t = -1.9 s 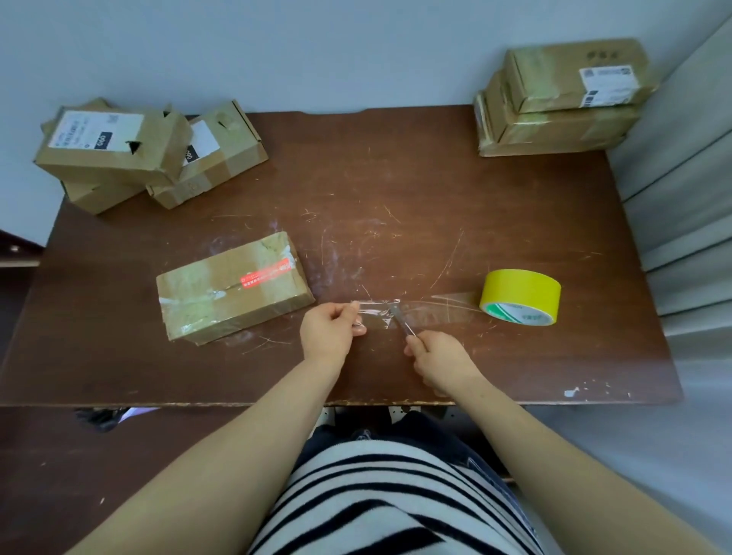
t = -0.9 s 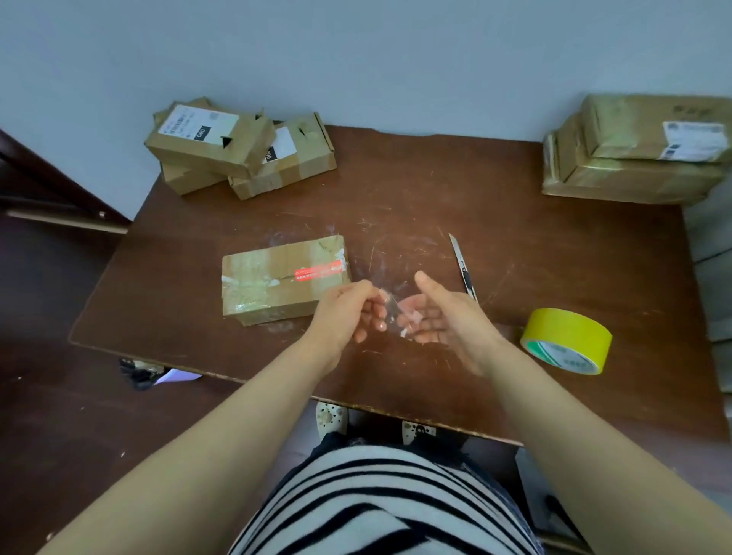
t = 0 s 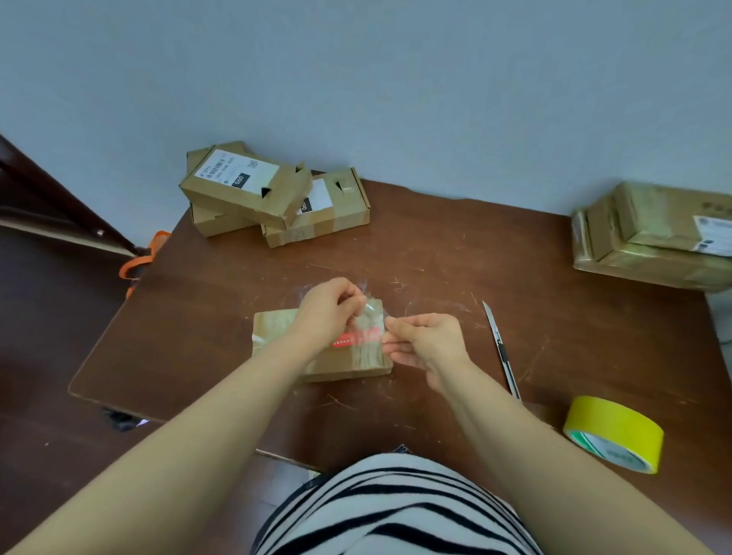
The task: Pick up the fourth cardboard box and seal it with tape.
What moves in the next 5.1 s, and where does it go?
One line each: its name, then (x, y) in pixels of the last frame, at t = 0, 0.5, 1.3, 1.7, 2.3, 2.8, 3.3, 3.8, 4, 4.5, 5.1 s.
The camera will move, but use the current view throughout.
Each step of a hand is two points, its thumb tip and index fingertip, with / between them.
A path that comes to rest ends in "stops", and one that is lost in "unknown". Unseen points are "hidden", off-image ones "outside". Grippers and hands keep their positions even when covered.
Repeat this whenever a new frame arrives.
left hand: (361, 296)/(362, 304) (368, 289)/(367, 291) (370, 296)/(369, 297) (363, 293)/(371, 288) (356, 278)/(374, 282) (348, 296)/(370, 293) (360, 309)/(372, 296) (382, 323)/(380, 293) (382, 338)/(376, 311) (385, 338)/(376, 289) (379, 365)/(386, 319)
right hand: (385, 321)/(386, 328) (368, 316)/(368, 321) (369, 317)/(369, 322) (367, 317)/(367, 321) (366, 317)/(367, 321) (363, 323)/(365, 324) (363, 328)/(367, 327) (336, 395)/(370, 319) (336, 386)/(373, 317) (335, 384)/(376, 319) (345, 376)/(374, 323)

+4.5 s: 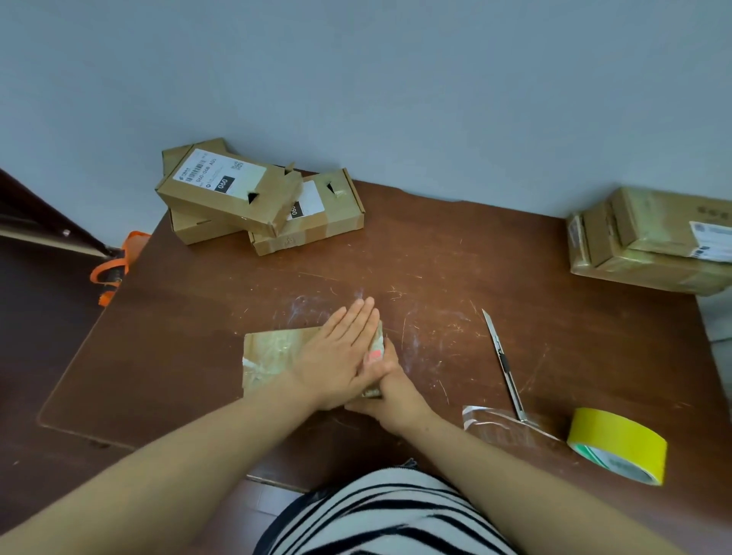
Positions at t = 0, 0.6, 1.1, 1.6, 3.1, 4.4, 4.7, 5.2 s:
utility knife: (504, 364) (504, 364) (504, 364) (504, 364) (504, 364) (506, 364) (514, 350) (520, 342)
left hand: (389, 358)/(377, 303) (385, 389)/(389, 337) (406, 307)/(372, 320) (392, 305)/(360, 332) (368, 326)/(362, 291) (457, 416)/(466, 423) (466, 415)/(453, 389) (476, 423)/(459, 391)
right hand: (336, 406)/(375, 332) (346, 396)/(373, 336) (342, 402)/(377, 334) (339, 403)/(379, 334) (344, 398)/(381, 327) (502, 371)/(520, 354) (520, 357)/(518, 344) (557, 445)/(580, 427)

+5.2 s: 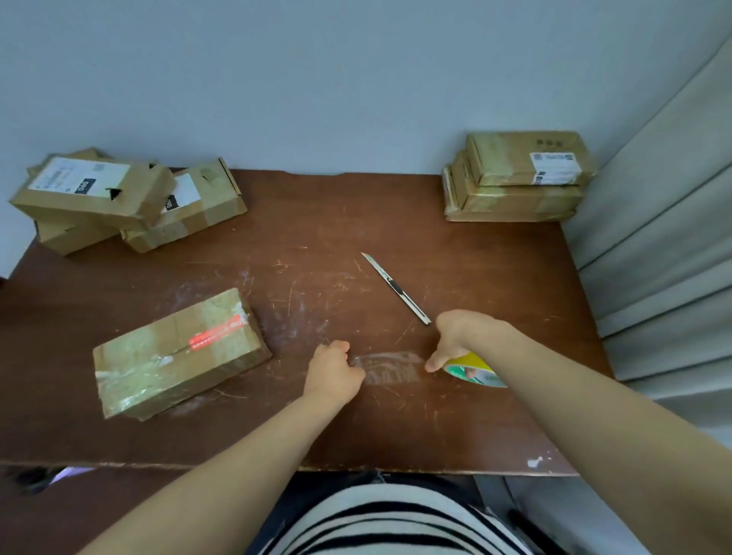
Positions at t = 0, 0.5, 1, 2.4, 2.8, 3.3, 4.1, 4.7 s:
yellow tape roll: (476, 367) (506, 356) (473, 343) (486, 362) (468, 368) (441, 351) (455, 363) (518, 392)
left hand: (356, 368)/(346, 344) (346, 368)/(340, 359) (365, 349)/(394, 388) (344, 301)/(346, 304) (333, 291)/(332, 290) (341, 299)/(345, 302) (337, 324)/(342, 327) (360, 339)/(320, 327)
right hand: (428, 371)/(450, 351) (454, 367)/(479, 372) (420, 329)/(422, 326) (432, 339)/(433, 340) (443, 366)/(446, 333) (447, 347)/(444, 339) (445, 346)/(447, 346) (466, 366)/(482, 348)

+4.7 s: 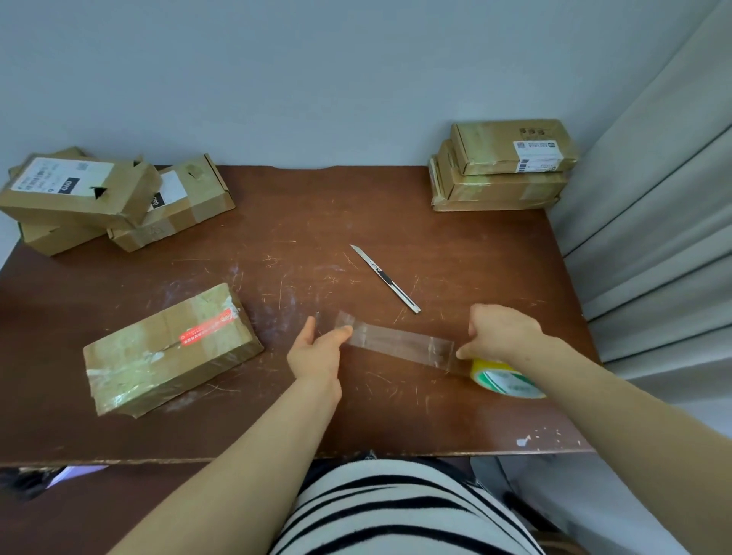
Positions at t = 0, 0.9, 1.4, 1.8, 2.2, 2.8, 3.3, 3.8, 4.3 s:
yellow tape roll: (507, 377) (470, 349) stops
utility knife: (385, 278) (381, 272) (398, 352) (397, 373) (390, 406) (355, 300) stops
piece of clear tape: hidden hidden hidden (357, 345) (358, 349) (317, 347) (200, 369) (165, 321) (107, 363)
left hand: (351, 329)/(311, 320) (345, 336)/(340, 337) (339, 337)/(338, 336) (338, 336)/(337, 336) (340, 331)/(340, 328) (302, 326)/(303, 331) (188, 354)/(185, 354) (120, 382)/(116, 342) (90, 396)/(104, 360)
right hand: (455, 352)/(471, 335) (393, 285)/(393, 270) (405, 353)/(401, 367) (397, 380)/(400, 389) (392, 412)/(395, 427) (321, 304)/(317, 316) (217, 369)/(222, 371) (192, 332)/(201, 334) (141, 356)/(147, 361)

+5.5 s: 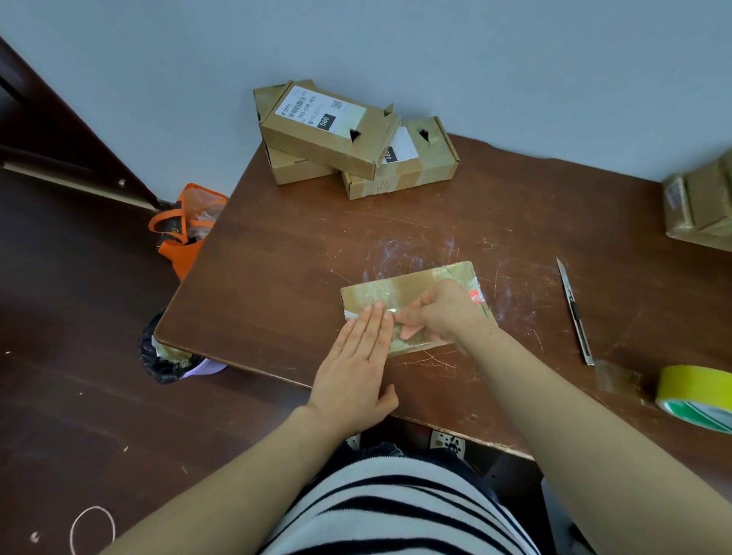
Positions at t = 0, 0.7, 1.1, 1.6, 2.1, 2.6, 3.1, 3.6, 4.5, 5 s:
yellow tape roll: (699, 398) (699, 398) (699, 398) (699, 398) (699, 398) (699, 398) (699, 398) (699, 398) (712, 410) outside
left hand: (390, 387)/(380, 319) (407, 381)/(406, 313) (348, 375)/(371, 315) (372, 372)/(387, 316) (402, 366)/(397, 307) (379, 352)/(376, 307) (391, 351)/(395, 310) (415, 357)/(414, 307) (594, 353)/(595, 326) (613, 367)/(594, 351)
right hand: (391, 314)/(399, 326) (438, 298)/(448, 263) (438, 296)/(447, 260) (437, 298)/(446, 261) (436, 297)/(445, 261) (434, 297)/(443, 261) (432, 299)/(442, 262) (568, 281)/(565, 261) (683, 399)/(686, 381) (690, 391)/(704, 383)

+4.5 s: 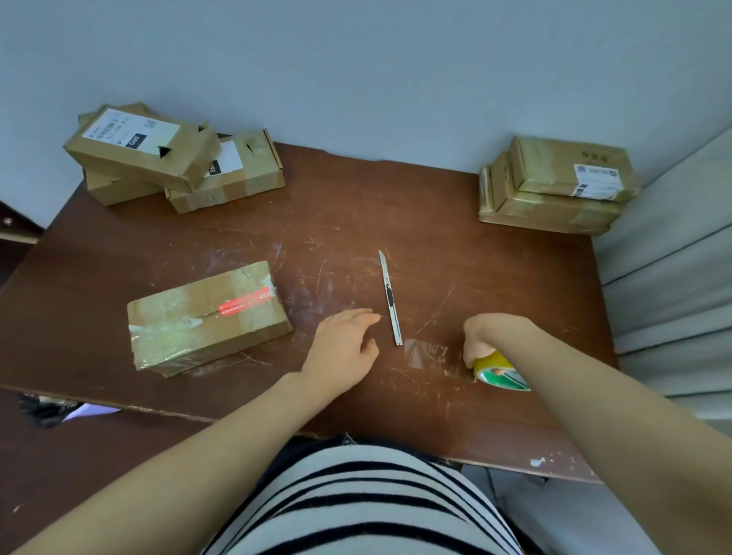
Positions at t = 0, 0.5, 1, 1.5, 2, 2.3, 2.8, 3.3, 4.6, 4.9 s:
yellow tape roll: (502, 371) (510, 373) (510, 364) (423, 348) (302, 320) (277, 333) (258, 349) (261, 357) stops
left hand: (372, 332)/(380, 307) (396, 343)/(393, 330) (427, 341)/(431, 355) (331, 261)/(330, 263) (238, 221)/(237, 223) (240, 237)/(239, 241) (240, 248)/(240, 251) (242, 250)/(240, 253) (262, 250)/(250, 267) (289, 286)/(283, 248)
right hand: (466, 364)/(479, 347) (464, 356)/(481, 347) (462, 332)/(479, 334) (383, 318)/(383, 306) (298, 305)/(294, 258) (268, 306)/(267, 307) (247, 318)/(245, 321) (247, 332)/(249, 332) stops

